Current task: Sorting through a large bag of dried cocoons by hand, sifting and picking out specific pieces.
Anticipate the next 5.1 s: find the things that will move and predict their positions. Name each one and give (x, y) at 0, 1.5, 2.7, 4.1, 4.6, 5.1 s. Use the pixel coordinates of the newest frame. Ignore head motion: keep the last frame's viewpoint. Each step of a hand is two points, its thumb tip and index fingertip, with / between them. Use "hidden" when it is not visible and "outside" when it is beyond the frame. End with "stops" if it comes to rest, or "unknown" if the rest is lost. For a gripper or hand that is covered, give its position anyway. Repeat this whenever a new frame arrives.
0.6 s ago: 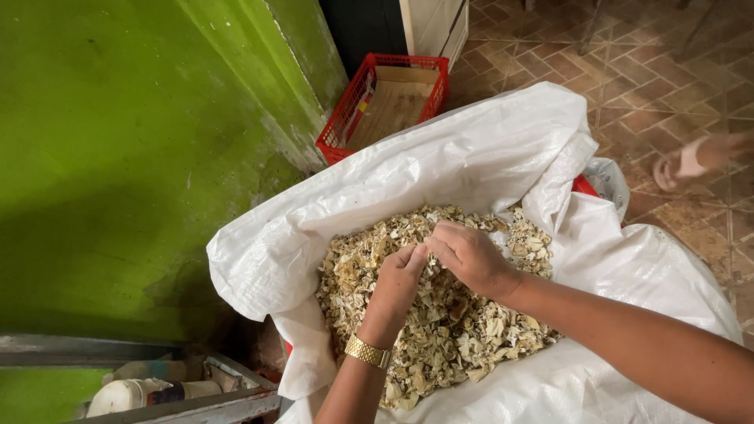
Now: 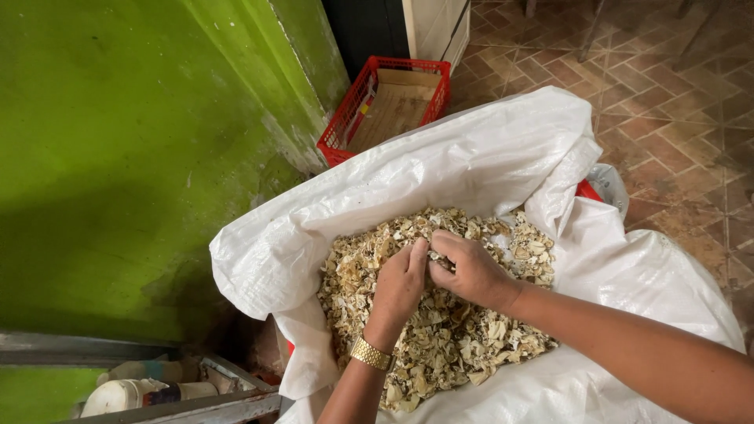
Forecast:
pile of dried beige cocoons: (438, 316) (437, 311) (444, 297) (439, 303) stops
left hand: (427, 244)/(434, 267) (375, 240)/(384, 252) (406, 249)/(402, 221) (361, 238)/(369, 227) (374, 238)/(375, 230) (382, 232)/(384, 224)
right hand: (426, 260)/(431, 261) (438, 233)/(441, 246) (471, 240)/(477, 240) (448, 218)/(431, 222) (451, 225)/(434, 223) (441, 217)/(441, 228)

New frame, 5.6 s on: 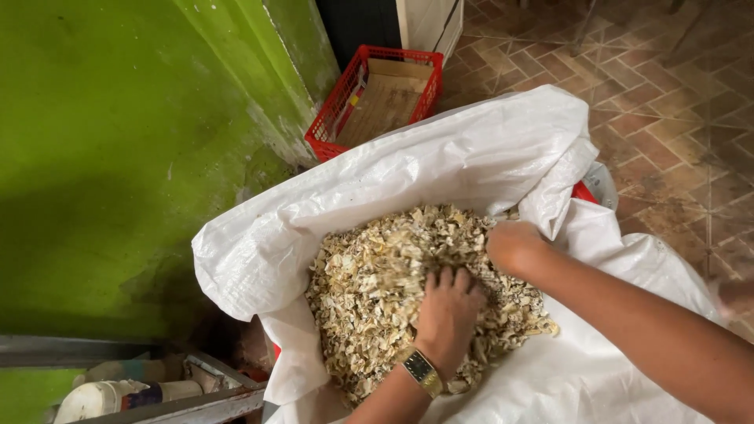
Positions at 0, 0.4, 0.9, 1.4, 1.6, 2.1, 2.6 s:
left hand: (460, 324)/(477, 296) (435, 292)/(447, 292) (378, 284)/(379, 257) (478, 318)/(477, 313) (477, 341)/(484, 335) (403, 263)/(403, 256) (415, 265)/(417, 280)
right hand: (508, 250)/(513, 260) (468, 291)/(481, 295) (427, 322)/(438, 279) (443, 290)/(451, 302) (468, 288)/(463, 284) (416, 277)/(406, 259) (412, 280)/(409, 274)

